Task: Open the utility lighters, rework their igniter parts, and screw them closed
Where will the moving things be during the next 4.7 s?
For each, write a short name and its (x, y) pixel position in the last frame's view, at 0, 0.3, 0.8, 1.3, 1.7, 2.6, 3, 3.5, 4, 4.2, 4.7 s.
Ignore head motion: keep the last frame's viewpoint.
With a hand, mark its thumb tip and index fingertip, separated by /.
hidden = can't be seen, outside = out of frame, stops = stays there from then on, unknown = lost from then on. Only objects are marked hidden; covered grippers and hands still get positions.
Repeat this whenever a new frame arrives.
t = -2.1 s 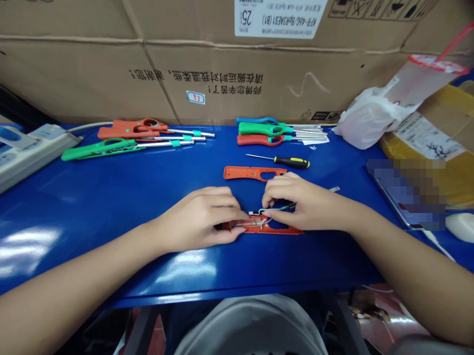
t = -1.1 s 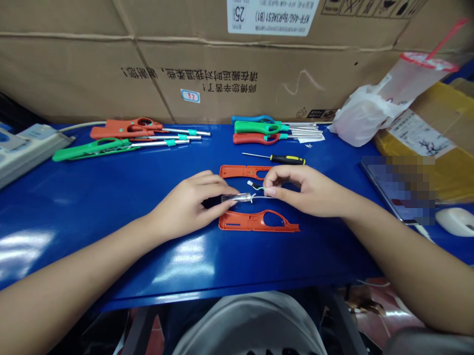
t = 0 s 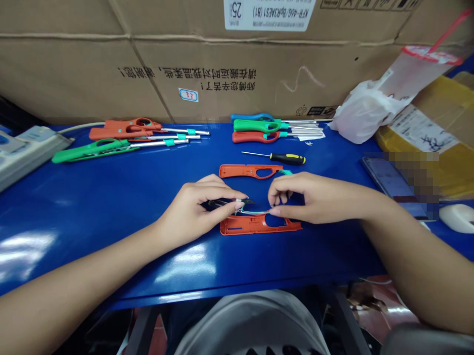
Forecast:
orange lighter base shell with slot: (259, 225) (259, 225) (257, 216) (242, 202) (236, 201) (236, 199) (236, 199) (236, 199) (243, 201) (247, 206) (248, 209)
clear fuel tank with hose: (228, 206) (228, 206) (225, 197) (223, 187) (223, 187) (223, 185) (222, 184) (228, 212) (239, 225) stops
small black wired igniter: (246, 202) (245, 204) (243, 183) (243, 183) (243, 183) (243, 183) (243, 183) (243, 183) (243, 183) (243, 183) (256, 194)
metal nozzle tube with green collar: (276, 211) (280, 211) (297, 201) (296, 198) (293, 198) (272, 199) (274, 200) (279, 201) (284, 204) hidden hidden
left hand: (242, 206)/(251, 200) (240, 207)/(248, 201) (240, 225)/(238, 219) (227, 213)/(224, 209) (224, 209)/(219, 207) (219, 186)/(220, 177) (220, 187)/(224, 185) (226, 215)/(229, 212) (232, 208)/(237, 195) (238, 215)/(243, 202) (242, 218)/(247, 205)
right hand: (271, 213)/(275, 210) (283, 213)/(285, 216) (278, 208)/(280, 209) (280, 202)/(273, 207) (283, 200)/(269, 205) (279, 199)/(273, 209) (282, 199)/(274, 209) (288, 200)/(281, 209) (276, 190)/(265, 188) (265, 186)/(255, 183) (259, 193)/(258, 194)

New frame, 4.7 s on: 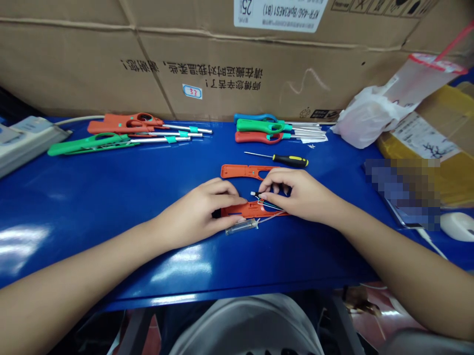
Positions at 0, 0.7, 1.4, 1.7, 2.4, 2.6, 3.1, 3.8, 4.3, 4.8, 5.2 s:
orange lighter base shell with slot: (250, 210) (249, 210) (251, 210) (251, 210) (251, 210) (252, 209) (252, 208) (253, 209) (254, 209) (239, 213) (245, 213)
metal nozzle tube with green collar: hidden hidden hidden hidden hidden hidden (293, 206) (315, 209) stops
green plastic trigger: (290, 174) (290, 174) (290, 174) (290, 174) (290, 174) (290, 174) (290, 174) (290, 174) (296, 175) (253, 211) (249, 206)
left hand: (243, 219)/(249, 206) (242, 218)/(248, 205) (243, 219)/(249, 206) (243, 219)/(249, 205) (242, 218)/(256, 204) (240, 217)/(256, 205) (236, 217)/(250, 205) (233, 218)/(254, 207) (234, 215)/(251, 202) (248, 215)/(254, 213) (242, 212)/(242, 211)
right hand: (262, 194)/(260, 196) (264, 205)/(260, 207) (268, 205)/(251, 205) (268, 207)/(252, 208) (269, 190)/(256, 178) (271, 195)/(260, 188) (288, 209)/(297, 212) (288, 191)/(295, 188) (298, 180)/(296, 178) (257, 211)/(253, 208) (254, 210)/(251, 201)

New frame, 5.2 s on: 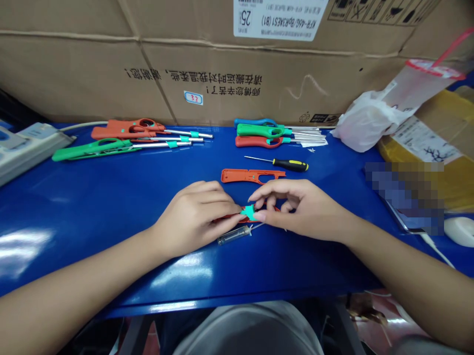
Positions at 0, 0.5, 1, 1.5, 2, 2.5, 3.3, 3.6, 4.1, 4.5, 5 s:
metal nozzle tube with green collar: (315, 214) (315, 214) (315, 214) (315, 214) (315, 214) (315, 214) (315, 214) (315, 214) (315, 214) (301, 207) (297, 208)
green plastic trigger: (249, 212) (252, 210) (267, 210) (263, 212) (259, 211) (258, 211) (258, 211) (257, 211) (258, 212) stops
left hand: (242, 217)/(242, 217) (245, 219)/(246, 215) (242, 216)/(248, 211) (242, 218)/(249, 214) (242, 215)/(249, 212) (241, 214)/(249, 212) (241, 213)/(248, 212) (241, 214)/(248, 211) (239, 214)/(255, 206) (242, 227)/(261, 215) (244, 230)/(260, 217)
right hand: (253, 215)/(251, 207) (264, 217)/(266, 220) (281, 214)/(283, 221) (275, 213)/(279, 221) (272, 214)/(274, 220) (271, 213)/(274, 220) (273, 214)/(273, 222) (271, 214)/(277, 220) (279, 207)/(275, 211) (286, 209)/(291, 213) (280, 212)/(286, 213)

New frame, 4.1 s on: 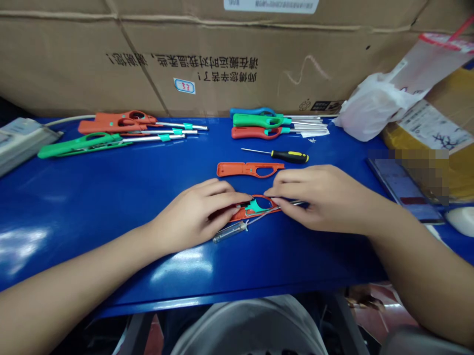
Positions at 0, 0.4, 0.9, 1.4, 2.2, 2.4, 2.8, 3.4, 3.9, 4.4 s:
clear fuel tank with hose: (230, 231) (230, 231) (230, 231) (235, 229) (242, 215) (239, 208) (237, 213) (233, 212) (233, 212) hidden
left hand: (235, 209)/(252, 200) (239, 223)/(259, 209) (241, 225)/(258, 211) (240, 236)/(251, 210) (238, 221)/(242, 215) (237, 213)/(239, 208) (239, 220)/(245, 210) (236, 216)/(245, 211) (237, 213)/(245, 208) (239, 226)/(252, 206)
right hand: (278, 201)/(274, 204) (285, 203)/(290, 207) (279, 206)/(285, 207) (282, 206)/(291, 205) stops

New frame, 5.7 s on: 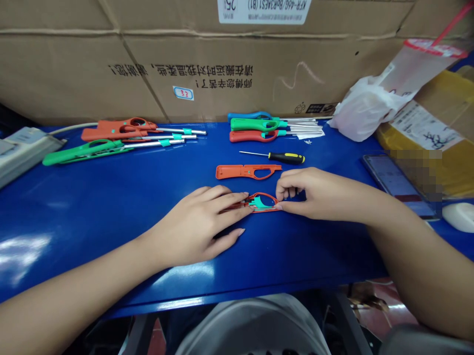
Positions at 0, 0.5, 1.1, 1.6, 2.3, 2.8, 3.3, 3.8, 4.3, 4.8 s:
orange lighter cover shell: (247, 172) (247, 172) (248, 171) (248, 171) (247, 198) (246, 203) (247, 203) (248, 204) stops
metal nozzle tube with green collar: (289, 207) (302, 203) (302, 203) (302, 203) hidden hidden hidden hidden hidden hidden
left hand: (241, 229)/(255, 211) (233, 215)/(238, 197) (234, 211)/(239, 195) (223, 186)/(230, 172) (230, 211)/(231, 194) (228, 214)/(228, 204) stops
right hand: (278, 205)/(280, 206) (281, 197)/(287, 198) (274, 181)/(275, 180) (272, 176)/(270, 179) (264, 205)/(258, 190) (259, 214)/(254, 198) (261, 214)/(255, 198) (266, 211)/(257, 199) stops

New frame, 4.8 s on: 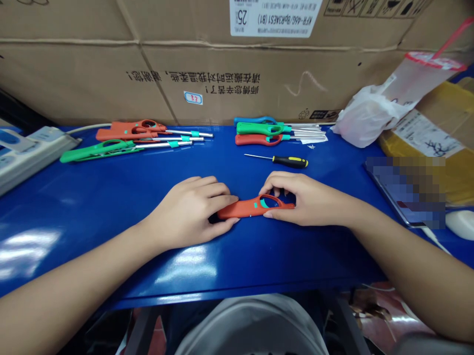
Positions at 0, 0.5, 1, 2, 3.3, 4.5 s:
orange lighter base shell with slot: (253, 214) (254, 214) (252, 210) (252, 196) (248, 187) (249, 190)
orange lighter cover shell: (254, 207) (255, 207) (252, 203) (252, 191) (248, 180) (249, 186)
green plastic trigger: (264, 203) (264, 203) (261, 200) hidden (266, 191) (266, 187)
left hand: (235, 215)/(235, 205) (235, 217)/(231, 208) (234, 214)/(233, 203) (230, 201)/(231, 194) (235, 183)/(234, 177) (231, 201)/(241, 189)
right hand: (269, 212)/(262, 200) (268, 213)/(263, 202) (268, 211)/(256, 200) (276, 197)/(277, 196) (270, 188)/(257, 181) (275, 193)/(264, 189)

